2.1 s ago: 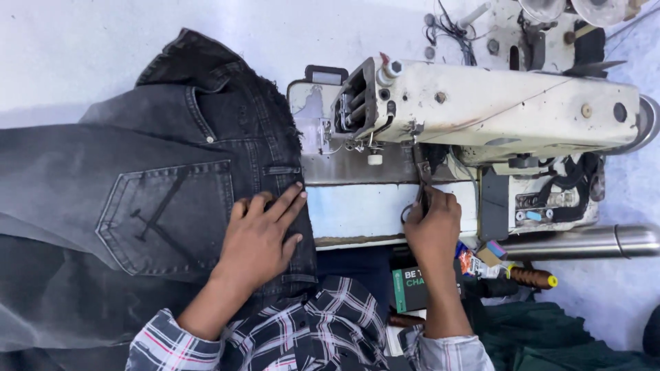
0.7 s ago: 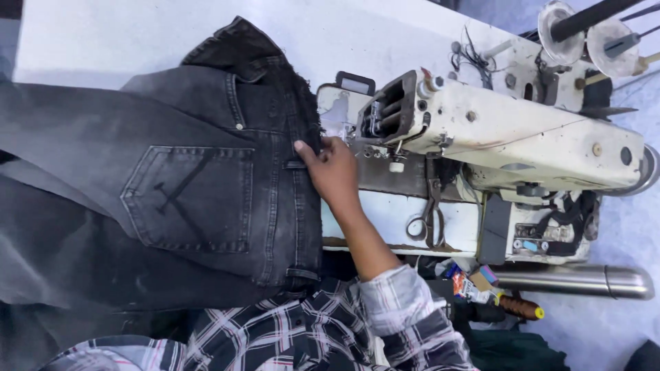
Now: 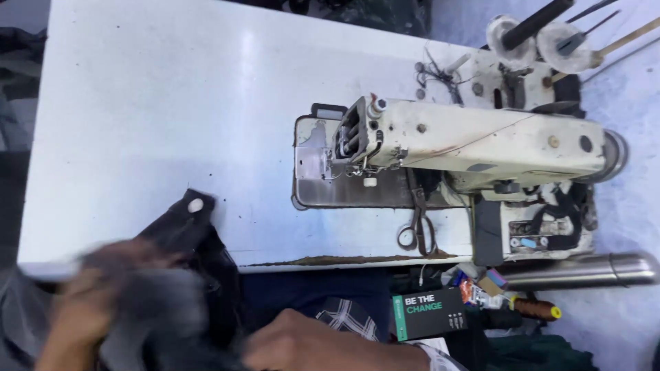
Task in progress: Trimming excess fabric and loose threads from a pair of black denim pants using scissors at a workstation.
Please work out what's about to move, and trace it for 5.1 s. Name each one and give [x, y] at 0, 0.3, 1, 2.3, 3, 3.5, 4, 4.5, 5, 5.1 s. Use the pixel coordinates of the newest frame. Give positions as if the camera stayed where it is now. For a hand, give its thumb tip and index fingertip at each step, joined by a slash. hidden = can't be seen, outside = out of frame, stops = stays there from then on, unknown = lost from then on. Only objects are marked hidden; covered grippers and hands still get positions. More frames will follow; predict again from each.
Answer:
black denim pants: [144, 304] [92, 334] [175, 223] [167, 217] [176, 210] [169, 215] [184, 217] [190, 223] [185, 227] [186, 228]
left hand: [165, 271]/[181, 265] [179, 200]/[183, 198] [289, 184]/[291, 153] [294, 198]/[297, 169] [302, 200]/[296, 164] [292, 205]/[291, 164] [293, 206]/[298, 171] [289, 195]/[288, 165] [316, 278]/[304, 230] [319, 285]/[305, 229]

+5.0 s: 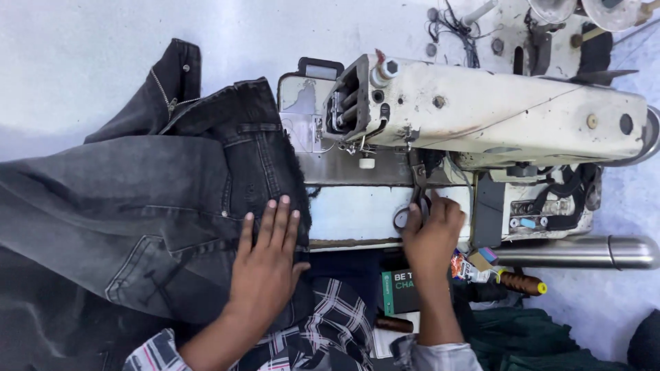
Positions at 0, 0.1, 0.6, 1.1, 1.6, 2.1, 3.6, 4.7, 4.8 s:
metal tailor's scissors: [419, 191] [418, 192] [410, 223] [329, 247] [357, 289] [327, 266] [327, 250] stops
left hand: [306, 262]/[295, 210] [310, 269]/[295, 209] [298, 263]/[299, 231] [299, 265]/[299, 235] [303, 269]/[305, 239] [301, 271]/[303, 242] [304, 275]/[306, 245] stops
right hand: [415, 208]/[432, 193] [414, 210]/[429, 193] [406, 244]/[403, 249] [333, 288]/[356, 297] [363, 329]/[367, 334] [332, 299]/[337, 309] [333, 285]/[338, 286] [331, 279]/[336, 283] [333, 277]/[337, 286]

